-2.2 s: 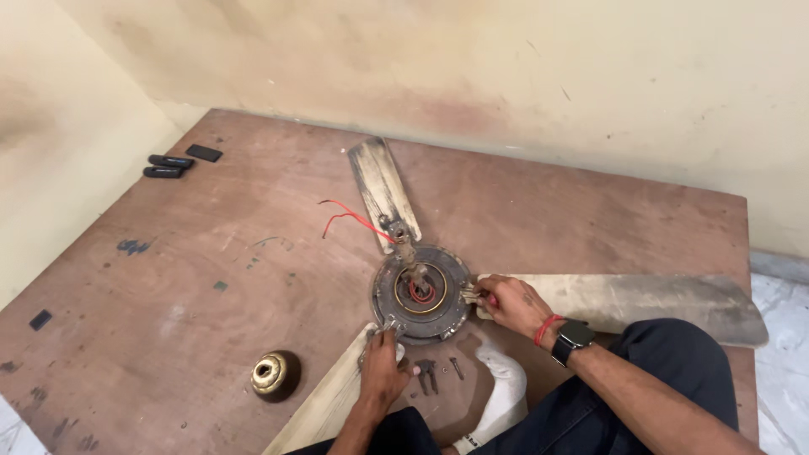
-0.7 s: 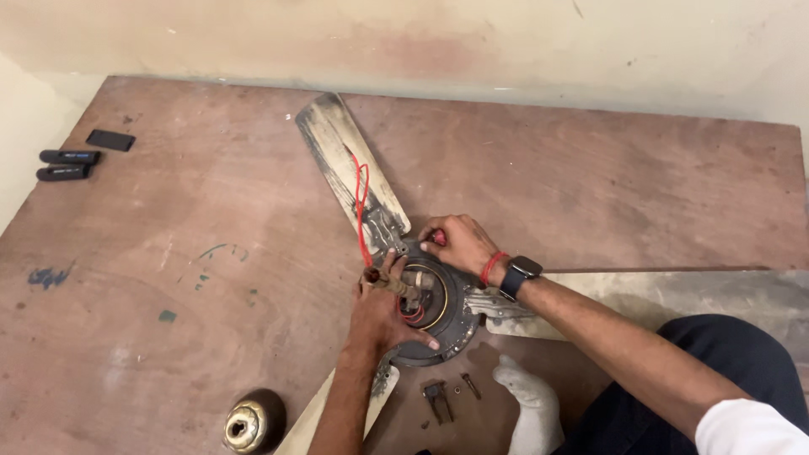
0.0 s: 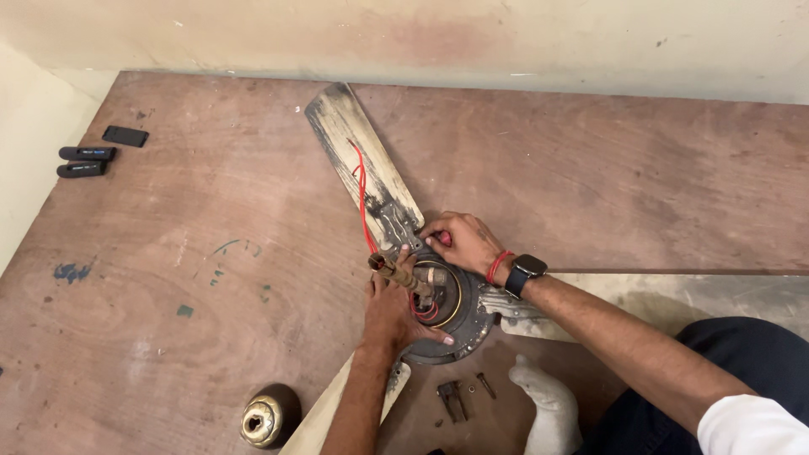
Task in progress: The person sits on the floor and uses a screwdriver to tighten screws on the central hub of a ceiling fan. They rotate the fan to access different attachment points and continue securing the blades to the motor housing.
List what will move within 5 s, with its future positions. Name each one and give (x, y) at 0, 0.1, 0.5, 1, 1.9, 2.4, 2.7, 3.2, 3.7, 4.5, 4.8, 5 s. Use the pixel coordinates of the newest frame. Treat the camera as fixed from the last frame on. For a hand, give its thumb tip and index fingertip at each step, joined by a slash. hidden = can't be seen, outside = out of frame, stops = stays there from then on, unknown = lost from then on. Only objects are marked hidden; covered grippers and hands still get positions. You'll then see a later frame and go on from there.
left hand: (446, 351)/(412, 255) (446, 351)/(413, 255) (445, 349)/(409, 252) (452, 347)/(412, 253) (451, 349)/(412, 255) (451, 347)/(410, 253) (450, 349)/(412, 254) (448, 350)/(417, 261) (440, 353)/(424, 268) (442, 353)/(416, 255) stops

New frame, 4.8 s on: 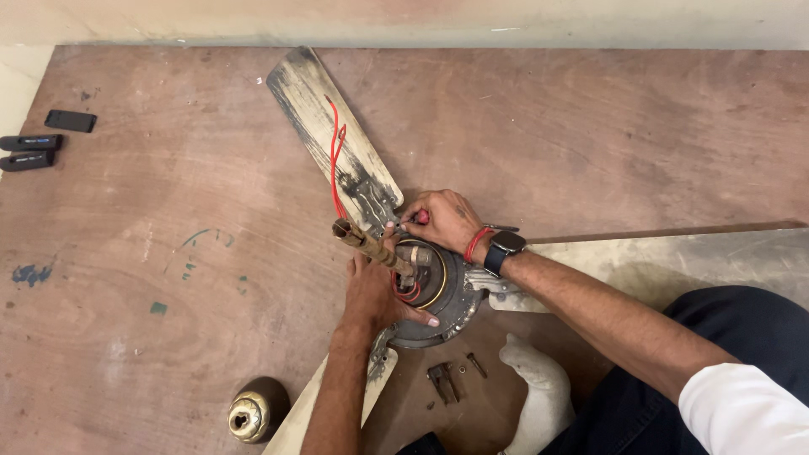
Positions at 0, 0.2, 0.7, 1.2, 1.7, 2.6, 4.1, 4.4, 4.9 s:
red-handled screwdriver: (422, 216) (423, 216) (423, 215) (422, 215) (427, 204) (423, 189) (424, 189) (421, 191) (416, 215)
right hand: (406, 228)/(407, 220) (408, 228)/(407, 220) (407, 222)/(400, 218) (407, 223)/(399, 219) (410, 209)/(406, 198) (401, 199)/(403, 196) (404, 192)/(403, 185) (400, 196)/(393, 185) (413, 220)/(397, 217)

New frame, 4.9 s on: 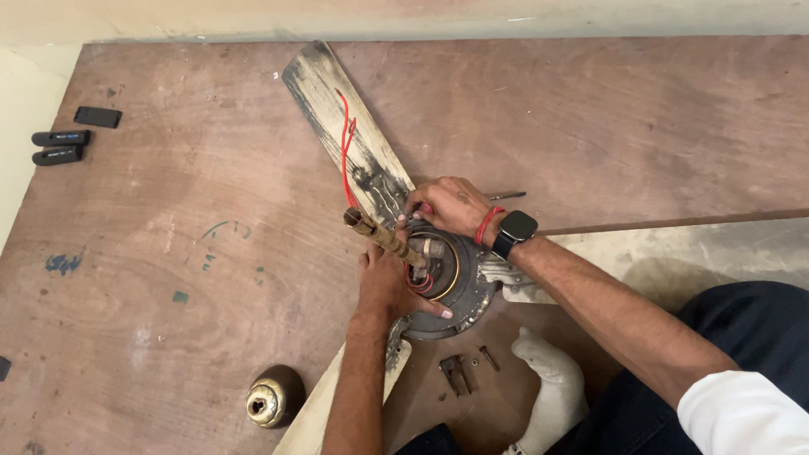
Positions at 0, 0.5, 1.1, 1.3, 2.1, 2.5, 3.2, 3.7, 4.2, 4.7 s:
right hand: (426, 213)/(410, 210) (428, 211)/(409, 213) (418, 222)/(411, 213) (412, 220)/(413, 211) (419, 221)/(411, 213) (416, 223)/(407, 216) (415, 221)/(411, 212) (418, 219)/(409, 215) (416, 221)/(409, 215) (411, 223)/(410, 210)

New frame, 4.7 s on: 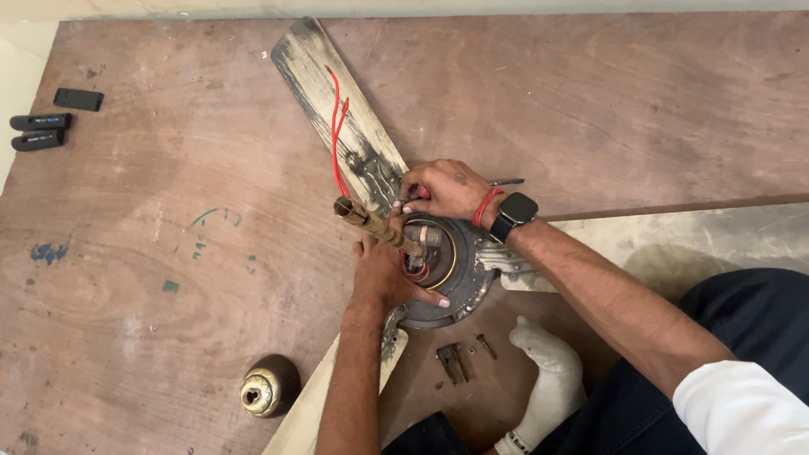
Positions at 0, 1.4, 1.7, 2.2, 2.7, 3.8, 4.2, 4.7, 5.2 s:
red-handled screwdriver: (423, 192) (383, 154) (381, 164) (382, 162) (382, 159) (387, 154) (385, 155) (379, 169) (376, 183)
right hand: (408, 209)/(407, 195) (375, 164)/(363, 129) (374, 173)/(361, 142) (375, 171)/(364, 141) (376, 170)/(364, 138) (379, 165)/(371, 132) (375, 169)/(369, 133) (371, 175)/(366, 152) (379, 189)/(369, 172)

